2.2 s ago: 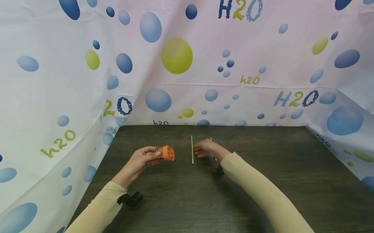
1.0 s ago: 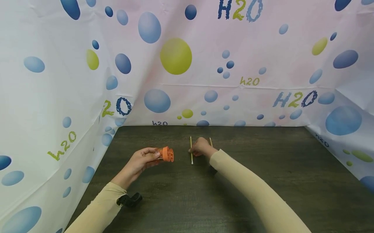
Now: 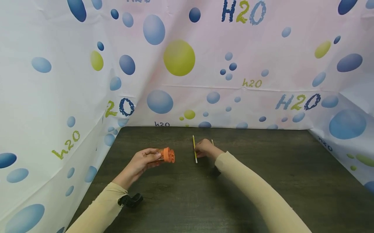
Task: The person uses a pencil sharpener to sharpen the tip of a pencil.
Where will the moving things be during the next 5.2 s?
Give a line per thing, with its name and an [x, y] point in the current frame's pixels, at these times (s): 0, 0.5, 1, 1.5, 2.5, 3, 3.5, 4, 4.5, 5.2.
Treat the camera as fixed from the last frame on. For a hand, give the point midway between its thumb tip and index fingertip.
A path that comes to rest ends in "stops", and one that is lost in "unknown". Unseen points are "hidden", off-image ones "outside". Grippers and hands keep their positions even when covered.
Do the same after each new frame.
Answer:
orange pencil sharpener: [166, 155] [166, 154] [166, 154] [166, 153] [168, 152] [170, 152] [171, 154] [174, 155] [177, 155] [181, 157]
yellow pencil: [195, 149] [194, 148] [195, 147] [196, 146] [203, 150] [207, 152] [210, 155] [209, 158] [207, 159] [206, 160]
left hand: [161, 153] [161, 153] [161, 152] [161, 151] [164, 150] [165, 150] [166, 151] [169, 152] [173, 152] [177, 154]
right hand: [194, 149] [194, 148] [194, 147] [196, 146] [202, 150] [207, 152] [210, 156] [210, 160] [208, 161] [206, 161]

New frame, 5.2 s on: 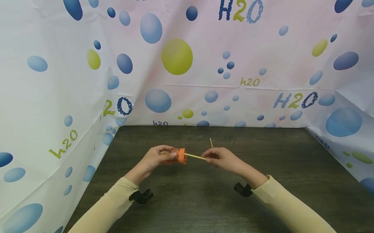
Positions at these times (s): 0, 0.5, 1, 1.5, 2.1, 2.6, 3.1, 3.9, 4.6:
orange pencil sharpener: [179, 155] [181, 156] [183, 155] [185, 154] [186, 153] [186, 150] [186, 153] [188, 154] [184, 152]
yellow pencil: [203, 159] [204, 154] [205, 154] [206, 157] [207, 154] [207, 152] [206, 157] [208, 159] [205, 148]
left hand: [175, 153] [178, 154] [180, 154] [182, 155] [182, 156] [181, 149] [182, 149] [184, 155] [180, 152]
right hand: [204, 159] [202, 157] [201, 156] [204, 159] [205, 155] [205, 154] [203, 158] [205, 162] [206, 147]

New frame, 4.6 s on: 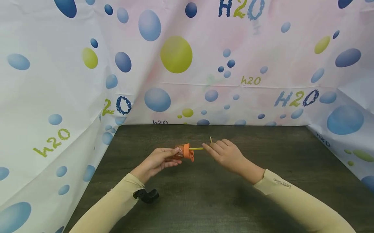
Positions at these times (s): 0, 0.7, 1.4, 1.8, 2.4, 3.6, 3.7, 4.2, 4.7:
yellow pencil: [205, 148] [207, 160] [203, 151] [205, 155] [203, 149] [206, 151] [205, 147] [207, 150] [209, 155]
right hand: [206, 147] [207, 162] [205, 149] [205, 159] [203, 147] [204, 151] [204, 147] [205, 152] [203, 155]

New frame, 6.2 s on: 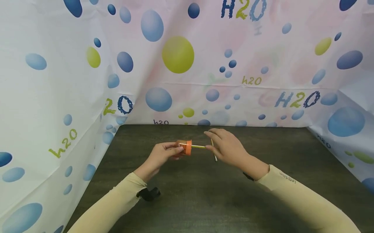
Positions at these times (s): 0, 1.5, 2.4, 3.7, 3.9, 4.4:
orange pencil sharpener: [185, 148] [184, 151] [191, 156] [189, 154] stops
yellow pencil: [207, 148] [207, 148] [211, 161] [209, 157] [210, 159] [208, 149]
left hand: [181, 147] [182, 151] [188, 155] [186, 155] stops
right hand: [203, 143] [205, 149] [208, 163] [207, 160] [208, 161] [207, 148]

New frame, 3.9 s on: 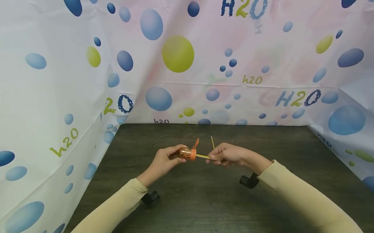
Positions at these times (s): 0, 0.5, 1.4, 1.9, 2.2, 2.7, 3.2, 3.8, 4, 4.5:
orange pencil sharpener: [189, 153] [186, 153] [190, 156] [184, 154] [185, 155] [187, 150] [182, 148] [188, 156] stops
yellow pencil: [210, 158] [208, 148] [211, 161] [206, 150] [206, 152] [209, 157] [204, 143] [209, 160] [210, 157] [208, 148]
left hand: [187, 154] [185, 153] [188, 157] [183, 153] [184, 156] [184, 151] [180, 146] [185, 157] [185, 155] [185, 152]
right hand: [208, 160] [207, 147] [207, 161] [206, 147] [208, 152] [205, 158] [207, 142] [208, 164] [209, 162] [206, 147]

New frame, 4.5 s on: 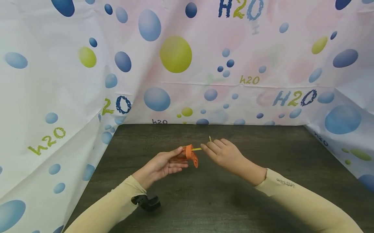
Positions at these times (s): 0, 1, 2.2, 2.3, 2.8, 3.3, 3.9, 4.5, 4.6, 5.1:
yellow pencil: [206, 148] hidden [206, 150] [205, 147] [207, 154] [210, 164] [204, 151] [206, 159] [206, 156] [206, 156]

